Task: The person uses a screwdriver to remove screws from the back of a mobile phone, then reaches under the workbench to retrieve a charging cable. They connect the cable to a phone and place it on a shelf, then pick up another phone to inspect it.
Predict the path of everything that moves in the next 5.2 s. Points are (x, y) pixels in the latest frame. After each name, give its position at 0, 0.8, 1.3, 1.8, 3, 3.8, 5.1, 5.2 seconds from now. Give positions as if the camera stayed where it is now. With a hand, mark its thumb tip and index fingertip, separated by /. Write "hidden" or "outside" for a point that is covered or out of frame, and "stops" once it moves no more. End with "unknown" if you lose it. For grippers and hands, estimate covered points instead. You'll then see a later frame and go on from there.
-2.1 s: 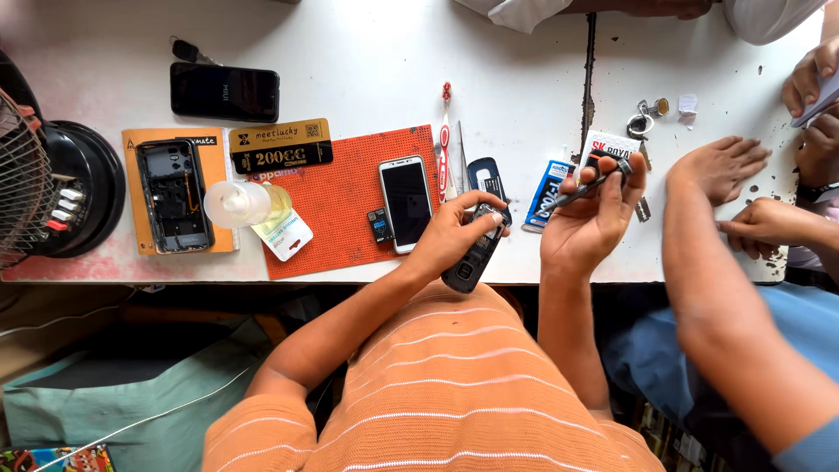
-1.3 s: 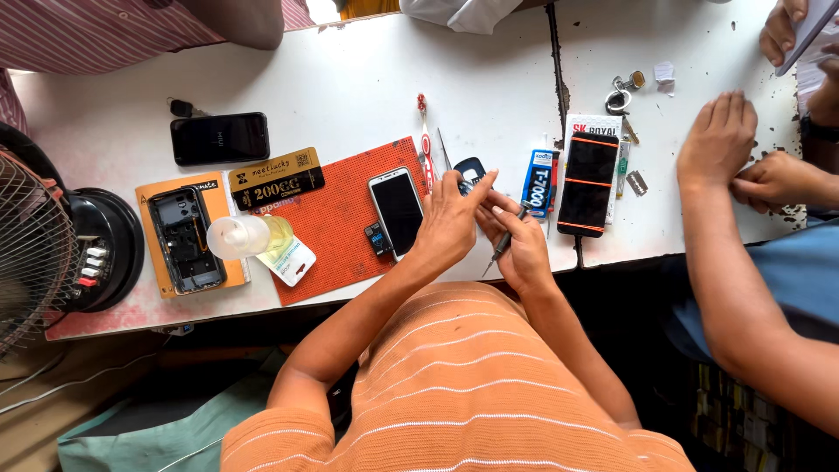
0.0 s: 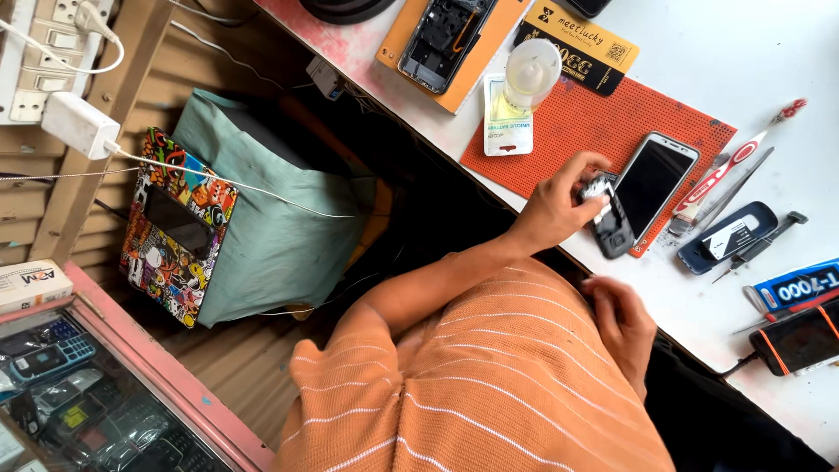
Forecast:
opened black feature phone without back cover: (608, 216) (615, 183) stops
left hand: (606, 201)/(605, 169) (646, 253)/(663, 230) (554, 374)/(568, 373) outside outside outside outside outside
right hand: (604, 290)/(604, 281) (605, 322)/(611, 317) (528, 319)/(541, 315) (593, 463)/(570, 442) outside outside outside outside

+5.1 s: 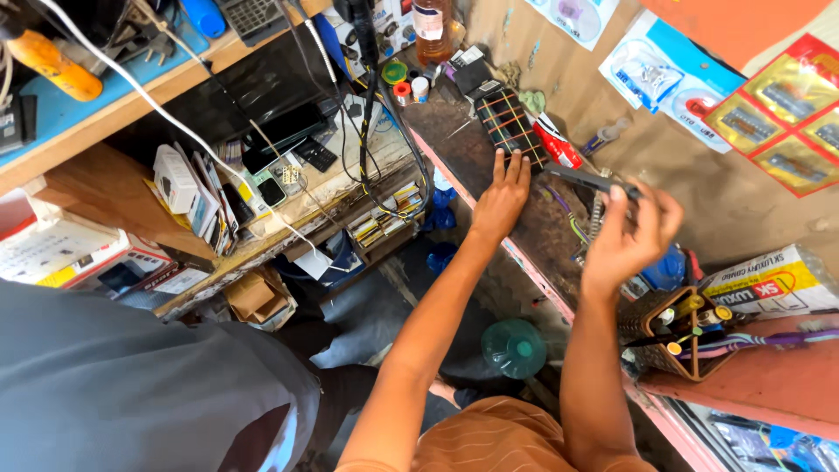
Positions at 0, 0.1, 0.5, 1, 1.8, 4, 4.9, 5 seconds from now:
silver pen-shaped electric screwdriver: (593, 181) (596, 191) (473, 377) (397, 438) (380, 423) (473, 424) (484, 452) (485, 451)
left hand: (514, 185)/(525, 155) (519, 182)/(527, 154) (411, 391)/(409, 381) outside outside outside outside outside
right hand: (621, 189)/(629, 181) (633, 204)/(640, 195) (473, 317)/(458, 324) (376, 442)/(365, 443) (389, 434)/(389, 427) (476, 431)/(470, 428) (471, 454)/(465, 454) (472, 453)/(466, 454)

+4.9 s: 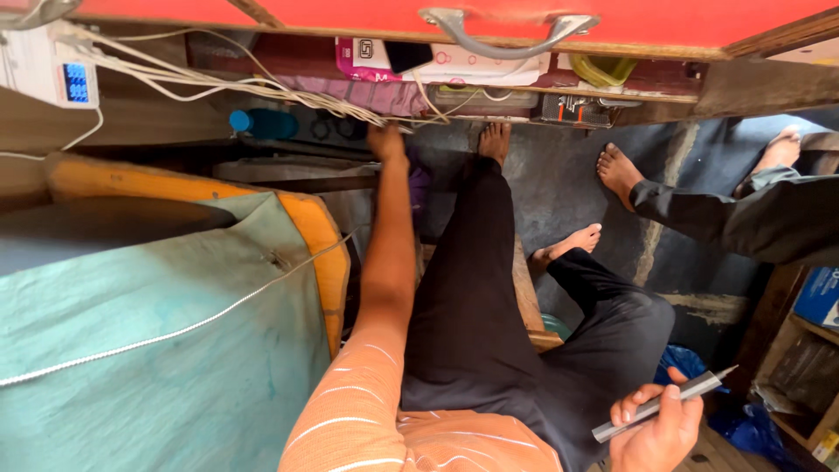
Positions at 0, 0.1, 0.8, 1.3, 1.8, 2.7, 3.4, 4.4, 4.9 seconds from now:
silver pen-shaped electric screwdriver: (659, 404) (657, 405) (642, 347) (662, 263) (619, 263) (585, 269) (543, 251) (509, 217) (499, 211)
bundle of white charging cables: (282, 94) (284, 101) (358, 127) (376, 166) (360, 196) (351, 194) (354, 191) (358, 202) (343, 185)
left hand: (392, 97)/(383, 87) (423, 105)/(425, 102) (517, 158)/(525, 142) (547, 212)/(550, 202) (508, 245)/(511, 241) (561, 289)/(568, 254) (535, 271)/(539, 233) (512, 224)/(510, 204) (517, 235)/(498, 200)
right hand: (675, 391)/(672, 375) (672, 391)/(668, 374) (667, 352)/(655, 334) (668, 261)/(685, 246) (634, 251)/(640, 235) (587, 252)/(592, 232) (600, 259)/(586, 239) (539, 289)/(550, 280) (533, 285)/(541, 275)

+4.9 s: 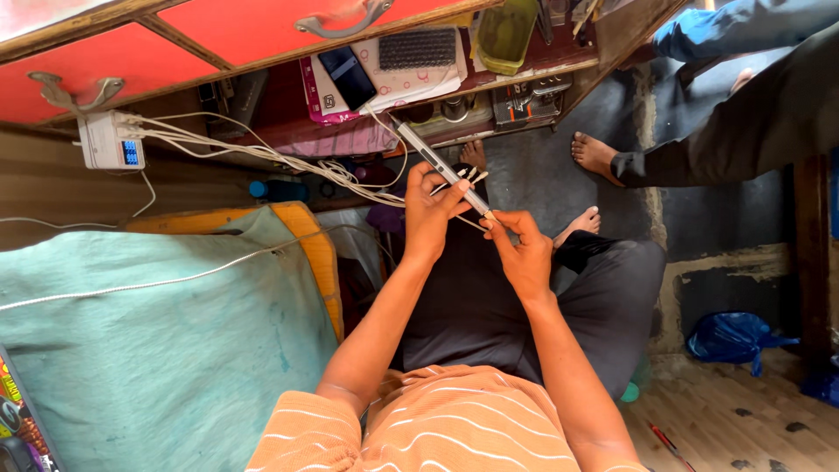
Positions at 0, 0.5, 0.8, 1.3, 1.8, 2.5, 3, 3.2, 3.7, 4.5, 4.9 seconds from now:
silver pen-shaped electric screwdriver: (442, 168) (438, 159) (331, 93) hidden hidden hidden hidden hidden hidden hidden hidden
bundle of white charging cables: (308, 167) (286, 161) (270, 151) (266, 142) (265, 152) (272, 152) (284, 154) (283, 153) (298, 165) (310, 176) (329, 182)
left hand: (462, 183)/(443, 163) (451, 167)/(433, 149) (347, 92)/(336, 82) (301, 54)/(290, 43) (344, 159)/(332, 158) (325, 146)/(312, 163) (377, 156)/(376, 152) (408, 152)/(407, 148) (416, 177)/(422, 178) (478, 285)/(476, 256) (481, 310)/(478, 268)
right hand: (490, 223)/(495, 213) (479, 215)/(485, 201) (521, 206)/(520, 192) (581, 237)/(577, 231) (648, 341)/(655, 335) (647, 335)/(656, 333) (645, 310)/(664, 304) (629, 291)/(661, 282) (466, 174)/(460, 168) (489, 186)/(480, 177) (486, 188)/(477, 180)

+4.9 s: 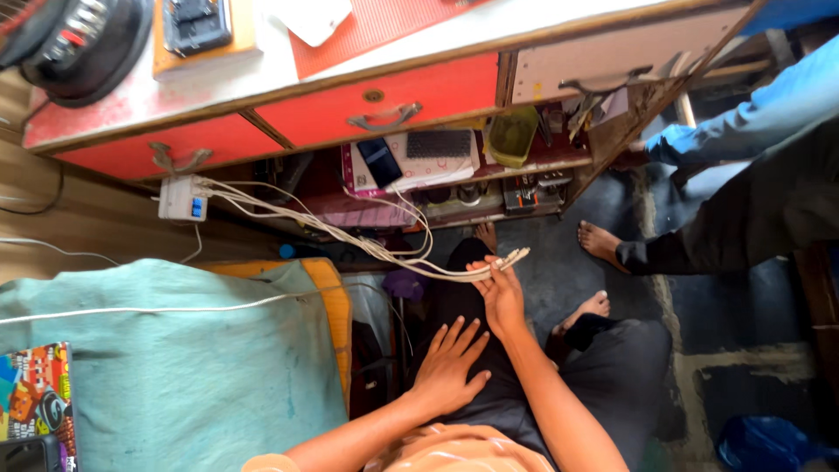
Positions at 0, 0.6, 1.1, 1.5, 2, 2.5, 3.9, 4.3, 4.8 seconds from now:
bundle of white charging cables: (357, 243) (349, 241) (377, 252) (365, 248) (353, 243) (340, 239) stops
black smartphone: (29, 456) (29, 456) (29, 456) outside outside (90, 412) (423, 227) (427, 228) (437, 197)
left hand: (487, 376)/(486, 334) (491, 377)/(489, 336) (457, 319)/(449, 320) outside (17, 454)/(5, 471) (136, 470)/(84, 388) (444, 234)/(388, 222) (447, 241)/(392, 225) (455, 205)/(405, 183)
right hand: (494, 260)/(487, 252) (495, 265)/(489, 258) (504, 256)/(496, 250) (478, 269)/(476, 259) (473, 271)/(464, 264) (476, 270)/(458, 275) (455, 277)/(450, 283) (456, 283)/(451, 285) (472, 261)/(458, 260)

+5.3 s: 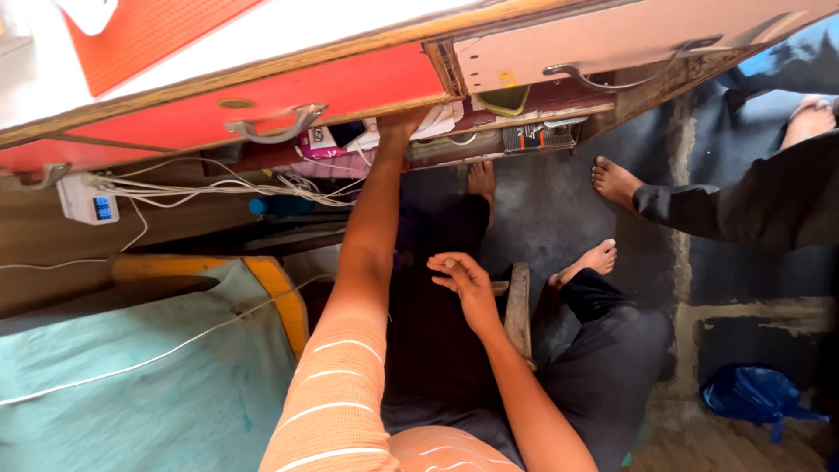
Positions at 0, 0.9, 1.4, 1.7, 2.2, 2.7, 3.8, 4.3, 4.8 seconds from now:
black smartphone: (395, 153) (394, 115) (394, 115) hidden hidden hidden hidden hidden hidden
left hand: (443, 78)/(419, 54) (454, 289)/(434, 253) (466, 308)/(446, 257) (471, 300)/(451, 256) (485, 270)/(484, 266) (245, 141)/(301, 125) unknown
right hand: (445, 249)/(429, 247) (478, 250)/(467, 246) (484, 249)/(469, 254) (518, 260)/(507, 261) outside outside unknown

